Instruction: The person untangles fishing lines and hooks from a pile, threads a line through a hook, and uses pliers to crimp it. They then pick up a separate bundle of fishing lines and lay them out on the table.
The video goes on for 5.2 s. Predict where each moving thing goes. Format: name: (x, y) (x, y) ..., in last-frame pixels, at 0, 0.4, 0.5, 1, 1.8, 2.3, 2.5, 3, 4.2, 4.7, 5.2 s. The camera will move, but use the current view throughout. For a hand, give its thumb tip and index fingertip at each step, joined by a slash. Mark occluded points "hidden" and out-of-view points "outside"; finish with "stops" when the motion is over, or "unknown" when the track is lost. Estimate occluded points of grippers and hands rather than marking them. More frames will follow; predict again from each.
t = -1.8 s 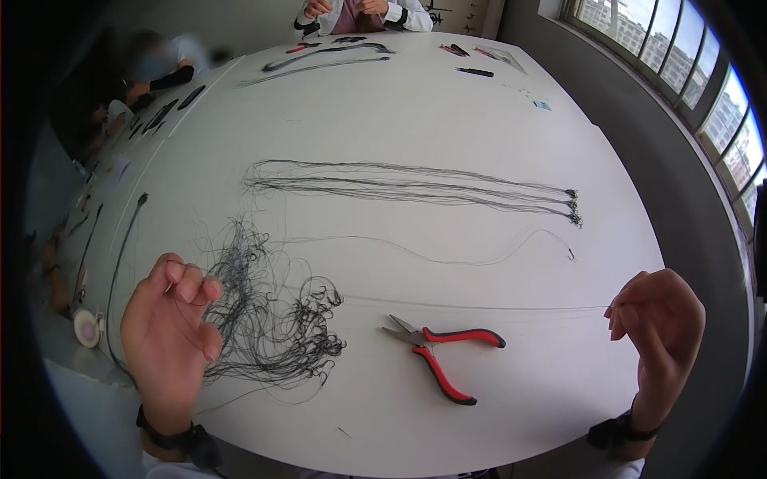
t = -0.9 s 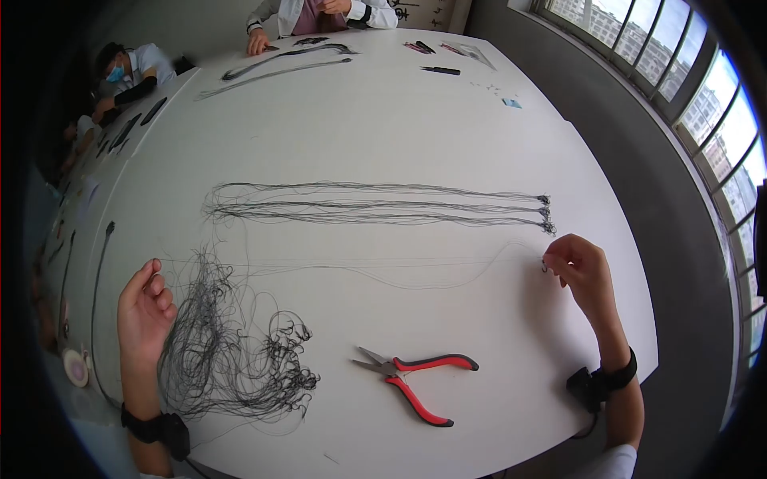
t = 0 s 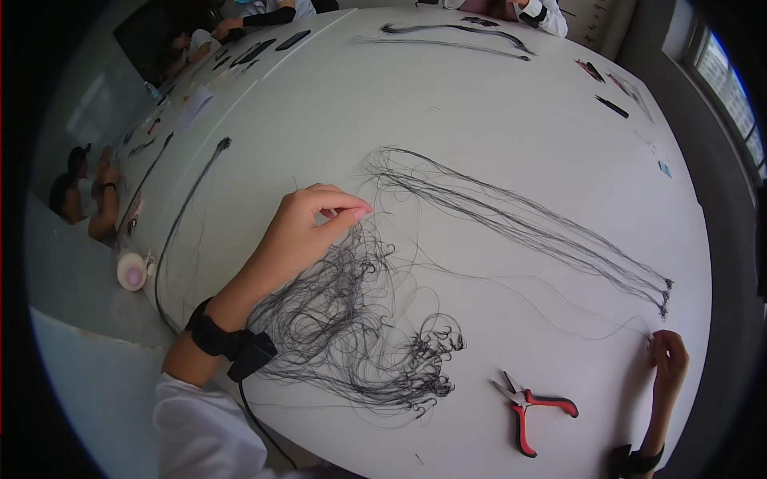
single fishing line with hook: hidden hidden hidden hidden hidden hidden hidden (375, 261) (394, 282) (393, 294) (410, 290)
left hand: (356, 214)/(366, 208) (322, 250)/(336, 229) (299, 276)/(314, 254) (187, 451)/(207, 442) (332, 291)/(343, 284) (365, 262)/(364, 251) (378, 261)/(371, 253) (367, 252)/(363, 251) (385, 279)/(380, 271) (384, 290)/(383, 285) (376, 300)/(381, 279)
right hand: (659, 339)/(654, 342) (668, 358)/(671, 344) (667, 373)/(672, 359) outside/(655, 473) (578, 472)/(574, 474) (506, 320)/(515, 324) (495, 320)/(504, 323) (490, 315)/(497, 306) (449, 274)/(450, 255) (423, 318)/(416, 299) (428, 314)/(426, 301)

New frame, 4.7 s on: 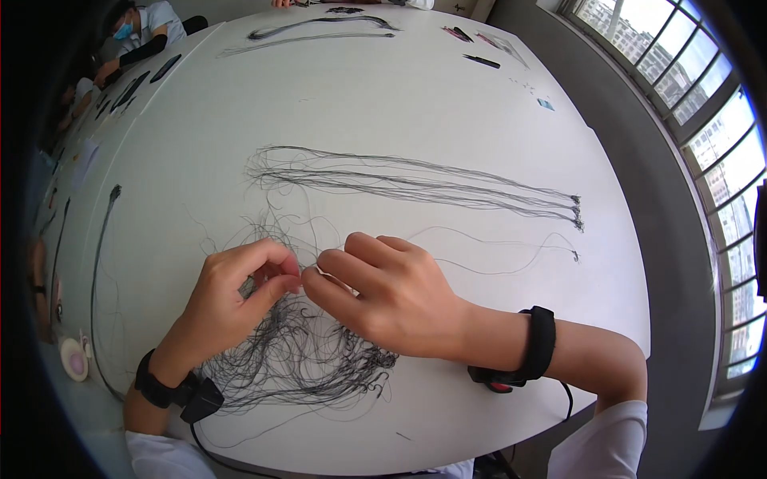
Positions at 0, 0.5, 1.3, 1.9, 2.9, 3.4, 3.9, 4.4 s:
single fishing line with hook: (301, 279) (314, 267) (467, 260) (412, 273) (424, 283) (436, 267) (447, 260) (475, 280)
left hand: (292, 279)/(289, 274) (289, 293)/(286, 270) (246, 279)/(248, 268) (243, 272)/(253, 235) (238, 268)/(238, 262) (229, 261)/(226, 260) (235, 275)/(229, 260) (219, 268)/(218, 253)
right hand: (337, 293)/(323, 275) (339, 286)/(333, 273) (541, 263)/(530, 265) (562, 270)/(557, 275) (610, 273)/(603, 271) (633, 271)/(628, 266) (654, 272)/(650, 261) (653, 278)/(647, 270)

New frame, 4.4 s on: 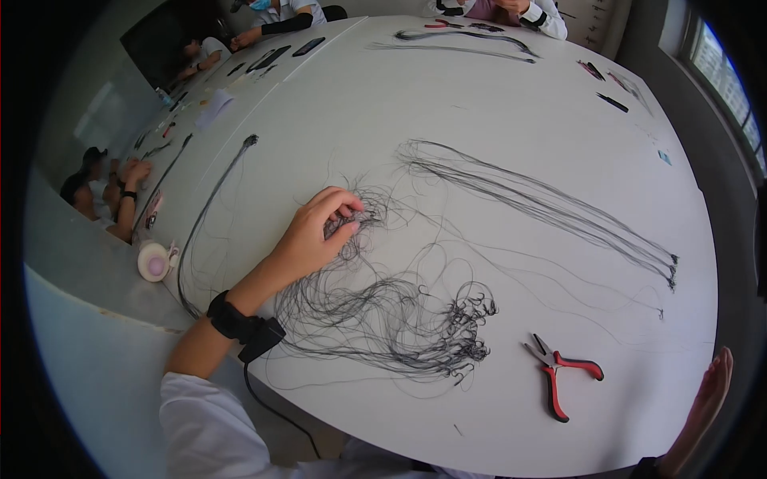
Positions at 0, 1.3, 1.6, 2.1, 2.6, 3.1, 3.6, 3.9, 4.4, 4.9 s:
single fishing line with hook: (569, 314) (618, 355) (586, 419) (583, 387) (568, 460) (538, 463) (522, 434) (527, 395) (472, 447) (545, 446)
left hand: (352, 228)/(356, 215) (562, 442)/(577, 437) (552, 419)/(557, 420) (559, 386)/(542, 401) (492, 458)/(502, 463) outside (400, 462)/outside (423, 406)/(400, 437) (488, 416)/(497, 419) (459, 460)/(471, 463)
right hand: (718, 355)/(715, 346) (617, 429)/(605, 429) (618, 419)/(608, 420) (569, 435)/(564, 427) (659, 437)/(644, 437) (661, 390)/(651, 391) (646, 385)/(641, 384) (555, 437)/(549, 437) outside (653, 412)/(643, 409)

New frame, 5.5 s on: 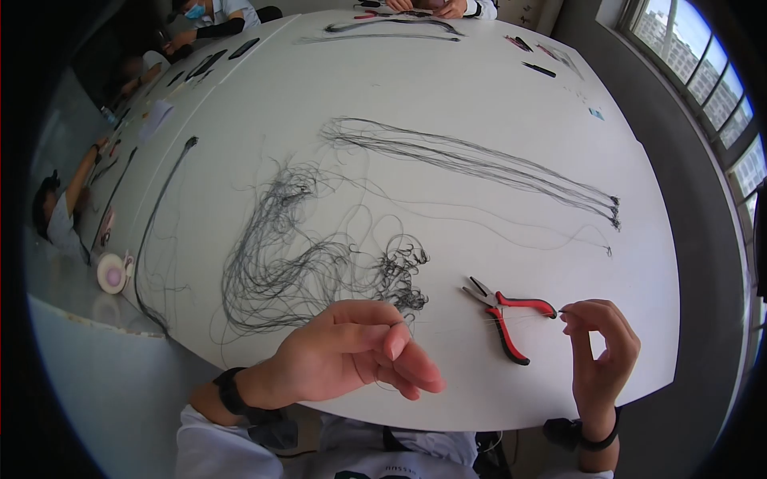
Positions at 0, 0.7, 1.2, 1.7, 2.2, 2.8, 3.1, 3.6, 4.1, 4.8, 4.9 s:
single fishing line with hook: (479, 317) (470, 400) (468, 390) (452, 377) (446, 373) (432, 363) (435, 354) (432, 354) (420, 356) (464, 406) (463, 402)
left hand: (379, 335)/(384, 366) (445, 402)/(464, 411) (447, 398)/(468, 399) (433, 377)/(455, 393) (426, 373)/(447, 389) (412, 358)/(425, 378) (414, 351)/(429, 370) (397, 341)/(423, 354) (406, 337)/(432, 344) (439, 408)/(459, 409) (441, 410)/(460, 408)
right hand: (573, 318)/(571, 311) (483, 398)/(481, 388) (486, 387)/(479, 365) (448, 414)/(448, 388) (446, 406)/(444, 395) (448, 402)/(443, 397) (446, 399)/(440, 389) (424, 427)/(416, 415) (423, 442)/(408, 428) (475, 400)/(479, 388) (474, 398)/(476, 391)

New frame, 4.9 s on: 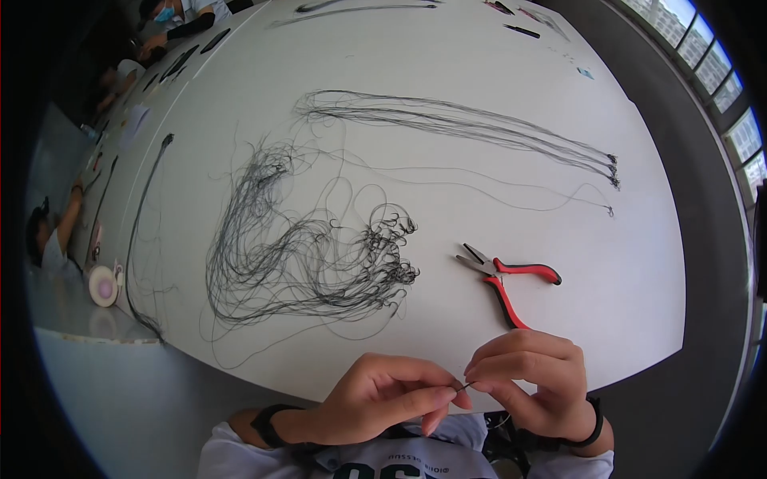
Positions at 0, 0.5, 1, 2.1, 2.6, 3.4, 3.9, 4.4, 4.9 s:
red and black pliers: (503, 278) (503, 278) (489, 314) (485, 321) (484, 318) (506, 296) stops
single fishing line with hook: (464, 387) (453, 347) (445, 342) (445, 348) (444, 342) (441, 372) (446, 363) (444, 247) (454, 146)
left hand: (441, 396)/(462, 392) (427, 345)/(441, 341) (409, 333)/(415, 330) (411, 326)/(415, 329) (406, 325)/(416, 324) (402, 386)/(420, 403) (394, 422)/(411, 430) (248, 287)/(302, 284) (205, 136)/(235, 141)
right hand: (476, 382)/(477, 375) (509, 322)/(527, 277) (483, 349)/(498, 326) (481, 340)/(499, 332) (481, 340)/(498, 332) (462, 376)/(448, 371) (444, 425)/(423, 418) (543, 335)/(535, 337) (668, 176)/(667, 180)

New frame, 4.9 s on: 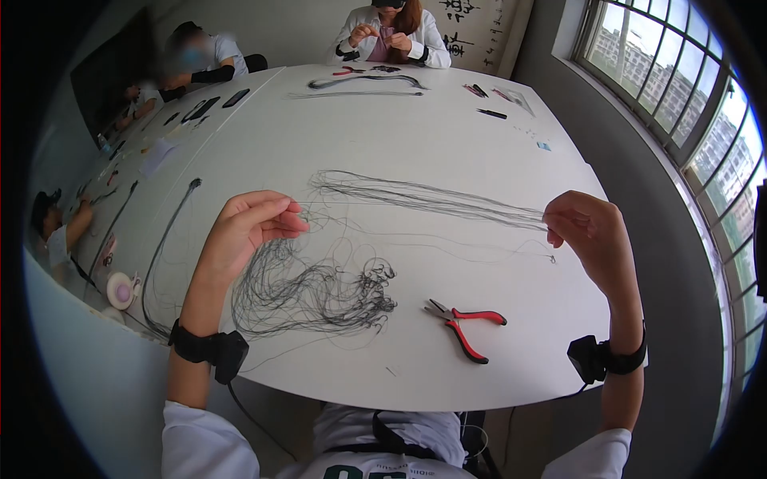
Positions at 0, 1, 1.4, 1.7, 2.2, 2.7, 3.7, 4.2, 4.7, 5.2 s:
single fishing line with hook: (425, 218) (430, 244) (426, 239) (402, 247) (417, 247) stops
left hand: (277, 197)/(293, 203) (313, 199)/(317, 197) (298, 201)/(303, 196) (229, 205)/(231, 202) (190, 220)/(181, 214) (182, 229)/(177, 227) (168, 222)/(169, 222) (176, 220)/(168, 211) (178, 222)/(166, 217) (164, 232)/(166, 233)
right hand: (550, 219)/(549, 222) (554, 249)/(554, 249) (561, 252)/(560, 256) (568, 247)/(565, 251) (584, 248)/(582, 248) (582, 250)/(579, 250) (583, 251)/(580, 251) (598, 260)/(596, 258) (594, 272)/(593, 267) (589, 261)/(587, 258)

